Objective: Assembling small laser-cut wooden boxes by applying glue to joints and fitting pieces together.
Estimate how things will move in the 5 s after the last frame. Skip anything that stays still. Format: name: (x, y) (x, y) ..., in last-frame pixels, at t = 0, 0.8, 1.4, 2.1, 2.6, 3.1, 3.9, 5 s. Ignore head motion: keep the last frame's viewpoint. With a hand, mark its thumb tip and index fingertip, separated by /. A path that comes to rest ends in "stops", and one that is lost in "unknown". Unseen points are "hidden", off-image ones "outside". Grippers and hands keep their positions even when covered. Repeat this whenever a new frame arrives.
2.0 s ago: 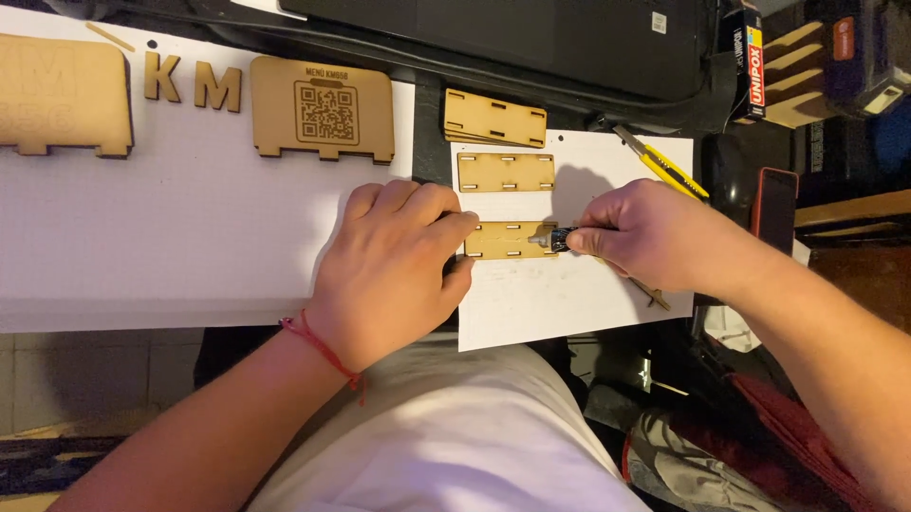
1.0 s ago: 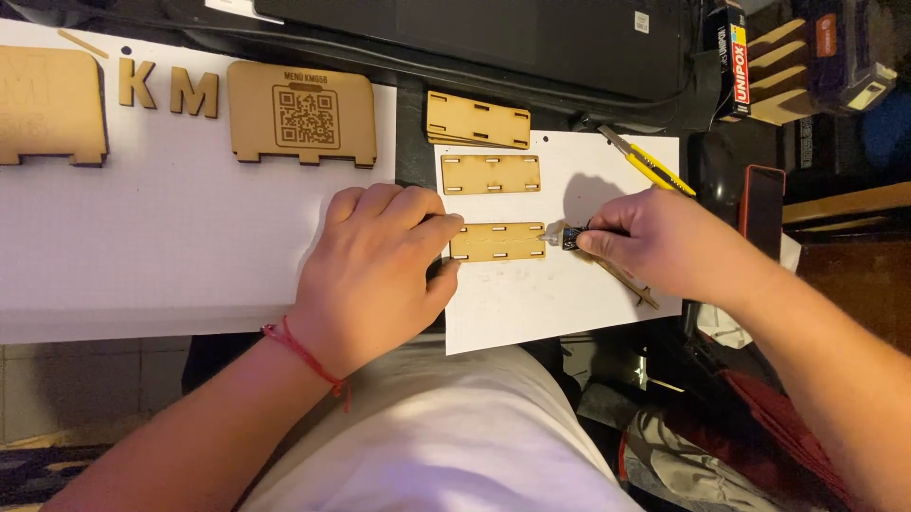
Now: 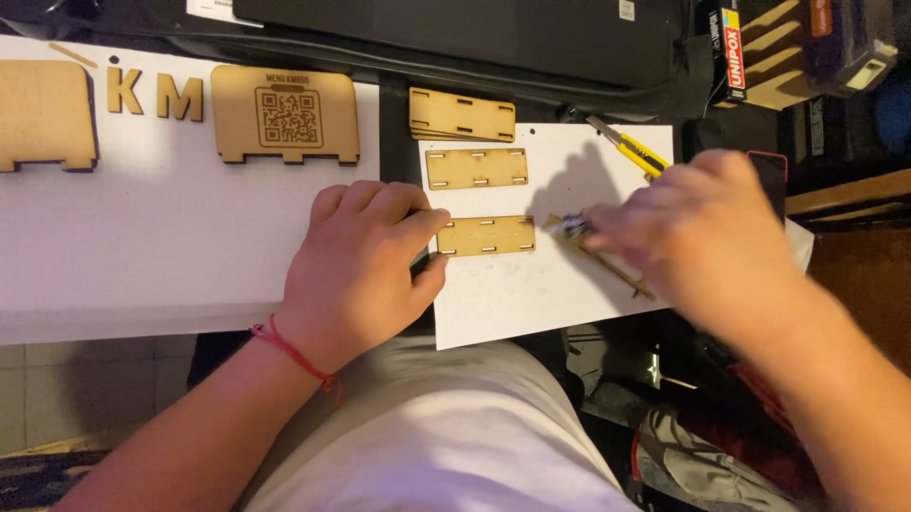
slotted wooden panel: (485, 235) (495, 234) (496, 235) (496, 233) (496, 231) (496, 231) hidden (522, 231)
black glue tube: (581, 225) (607, 212) (613, 199) (625, 198) stops
long thin wooden stick: (612, 267) (612, 267) (612, 267) (612, 267) (613, 262) (604, 257) (606, 259) (655, 309)
left hand: (430, 260)/(439, 227) (442, 255)/(451, 222) (445, 255)/(452, 219) (446, 255)/(453, 218) (446, 255)/(450, 219) (444, 253)/(452, 221) (548, 252)/(558, 236) (506, 218)/(521, 186)
right hand: (593, 244)/(605, 224) (623, 209)/(599, 200) (622, 210)/(585, 195) (676, 273)/(672, 249) (621, 280)/(623, 269) (625, 278)/(616, 263) (623, 277)/(618, 258) (661, 328)/(649, 317)

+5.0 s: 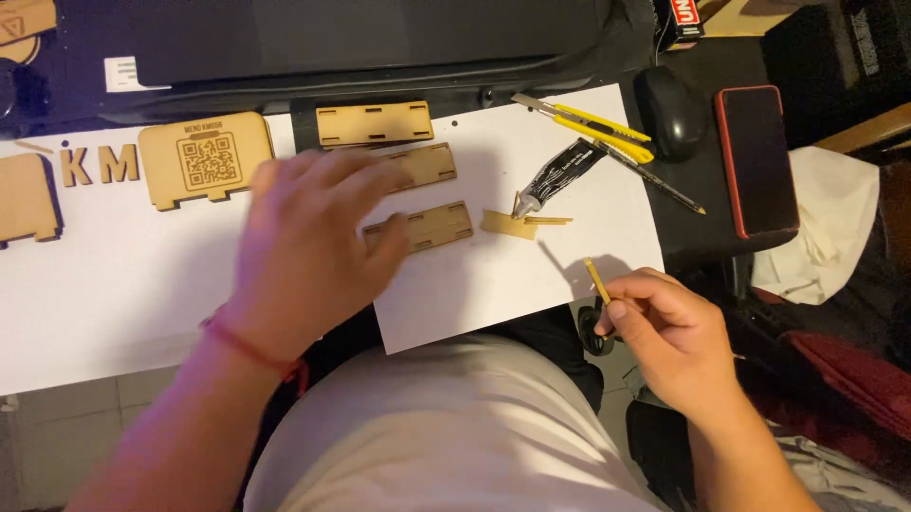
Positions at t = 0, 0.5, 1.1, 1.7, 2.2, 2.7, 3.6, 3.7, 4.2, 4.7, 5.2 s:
slotted wooden panel: (420, 229) (412, 233) (458, 261) (471, 312) (455, 301) (454, 304) (459, 304) (456, 299) (452, 292) (454, 287) (453, 284)
long thin wooden stick: (601, 286) (541, 312) (590, 228) (619, 322) (599, 293) (591, 291) (561, 299) (549, 313) (543, 284) (513, 298) (500, 299)
left hand: (400, 220)/(409, 185) (373, 266)/(366, 237) (400, 313)/(388, 258) (426, 367)/(404, 281) (418, 360)/(381, 280) (412, 357)/(381, 284) (421, 352)/(388, 284) (419, 349)/(384, 281) (430, 352)/(379, 292) (432, 345)/(375, 287) (430, 342)/(371, 286)
right hand: (614, 306)/(601, 296) (560, 329)/(547, 321) (574, 276)/(572, 197) (545, 348)/(554, 274) (647, 305)/(639, 290) (657, 286)/(638, 272) (622, 300)/(609, 283) (613, 315)/(598, 294) (567, 325)/(567, 309) (542, 332)/(539, 318) (537, 333)/(531, 313)

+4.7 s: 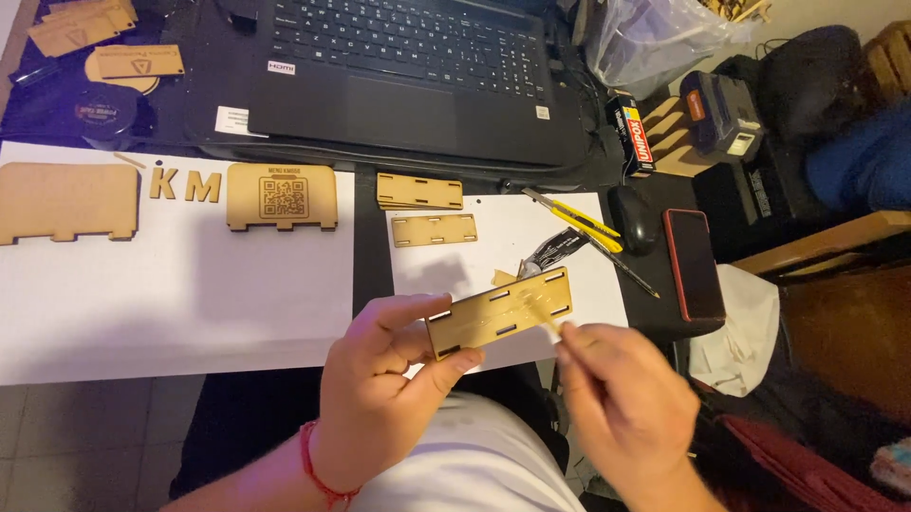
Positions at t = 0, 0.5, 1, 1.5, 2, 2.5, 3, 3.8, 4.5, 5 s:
slotted wooden panel: (498, 311) (496, 310) (497, 315) (502, 330) (500, 330) (497, 328) (492, 329) (494, 334) (493, 324) (496, 323)
long thin wooden stick: (547, 321) (537, 322) (556, 309) (560, 286) (552, 300) (581, 289) (602, 278) (607, 299) (611, 317) (586, 347)
left hand: (474, 358)/(440, 304) (471, 357)/(434, 304) (469, 359)/(437, 305) (467, 369)/(462, 344) (465, 367)/(469, 352) (466, 367)/(442, 310) (459, 369)/(434, 306) (462, 374)/(439, 313) (462, 365)/(439, 303) (465, 363)/(442, 304)
right hand: (564, 351)/(563, 340) (560, 352)/(558, 335) (596, 328)/(589, 318) (622, 285)/(591, 281) (627, 300)/(587, 290) (643, 296)/(613, 291) (655, 289)/(630, 287) (666, 291)/(638, 299) (655, 317)/(634, 312) (646, 339)/(614, 333)

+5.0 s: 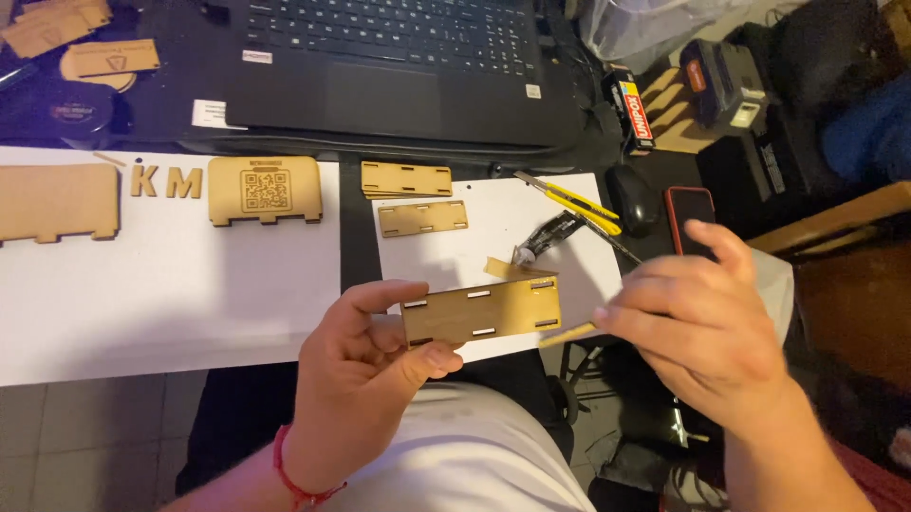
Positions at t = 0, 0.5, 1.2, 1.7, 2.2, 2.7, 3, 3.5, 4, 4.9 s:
slotted wooden panel: (481, 311) (487, 309) (488, 301) (490, 296) (496, 293) (492, 291) (487, 288) (484, 289) (475, 271) (490, 273)
long thin wooden stick: (572, 333) (583, 298) (579, 291) (535, 302) (522, 328) (540, 302) (541, 296) (530, 308) (592, 287) (528, 288)
left hand: (450, 354)/(425, 294) (458, 354)/(430, 293) (464, 352)/(432, 295) (469, 350)/(441, 297) (474, 357)/(434, 311) (476, 358)/(432, 315) (470, 357)/(428, 312) (465, 354)/(428, 310) (461, 337)/(426, 286) (466, 329)/(435, 276)
right hand: (633, 323)/(601, 318) (632, 308)/(618, 301) (615, 306)/(611, 297) (565, 329)/(559, 315) (555, 347)/(552, 335) (557, 335)/(555, 322) (554, 337)/(554, 325) (552, 341)/(549, 325) (611, 322)/(608, 319) (549, 315)/(545, 301)

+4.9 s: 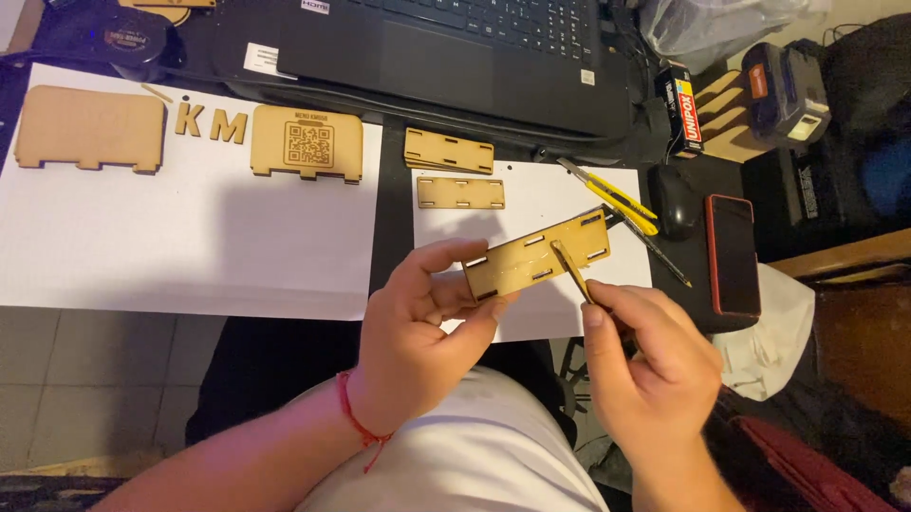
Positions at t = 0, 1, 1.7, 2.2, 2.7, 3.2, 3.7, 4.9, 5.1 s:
slotted wooden panel: (537, 255) (525, 257) (534, 261) (536, 255) (524, 248) (534, 259) (569, 322) (574, 370) (572, 366)
long thin wooden stick: (575, 274) (528, 279) (531, 285) (531, 307) (511, 293) (533, 265) (576, 300) (576, 343) (563, 297)
left hand: (504, 309)/(479, 251) (499, 307)/(473, 258) (487, 314)/(478, 247) (493, 321)/(477, 259) (494, 314)/(481, 254) (489, 308)/(483, 244) (497, 344)/(515, 279) (500, 373)/(531, 311) (497, 371)/(527, 307)
right hand: (594, 304)/(592, 289) (554, 315)/(550, 296) (556, 319)/(554, 301) (559, 333)/(554, 317) (530, 328)/(525, 307) (568, 302)/(559, 286) (650, 273)/(609, 279) (638, 312)/(594, 311) (642, 278)/(591, 270)

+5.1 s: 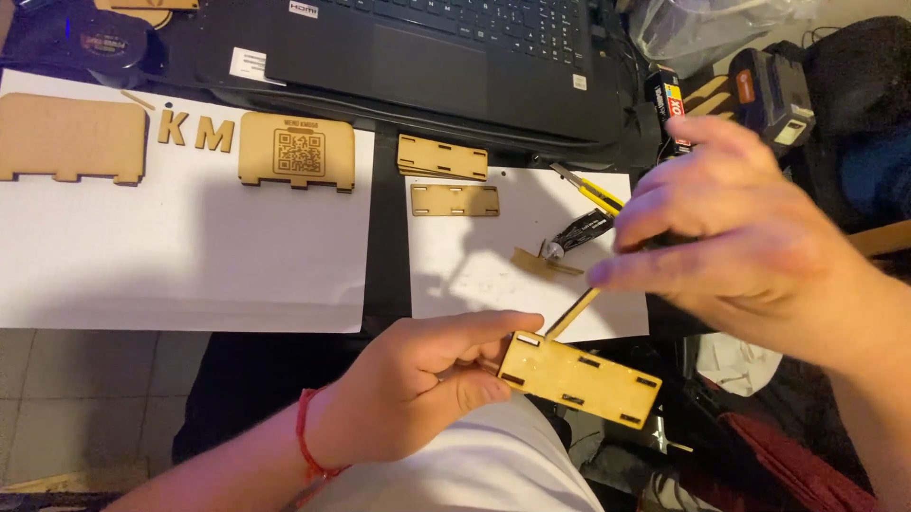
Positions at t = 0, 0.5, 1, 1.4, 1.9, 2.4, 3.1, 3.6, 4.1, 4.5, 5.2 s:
slotted wooden panel: (579, 380) (570, 361) (554, 289) (544, 285) (547, 284) (563, 316) (563, 315) (564, 320) (563, 325) stops
long thin wooden stick: (572, 313) (593, 330) (560, 317) (520, 339) (531, 318) (564, 302) (571, 311) (559, 315) (563, 312) (558, 314) (532, 341)
left hand: (504, 386)/(533, 320) (499, 387)/(520, 314) (509, 364)/(492, 289) (509, 363)/(490, 289) (502, 345)/(490, 277) (500, 360)/(506, 287) (498, 359)/(503, 286) (499, 362)/(504, 288) (499, 368)/(502, 294) (498, 368)/(501, 298) (498, 372)/(502, 302)
right hand: (653, 294)/(599, 284) (653, 296)/(612, 292) (599, 346)/(599, 326) (564, 370)/(555, 340) (567, 349)/(564, 325) (633, 309)/(600, 297) (638, 309)/(606, 302) (628, 314)/(598, 311) (632, 319)/(605, 310) (631, 314)/(601, 310) (602, 345)/(573, 332)

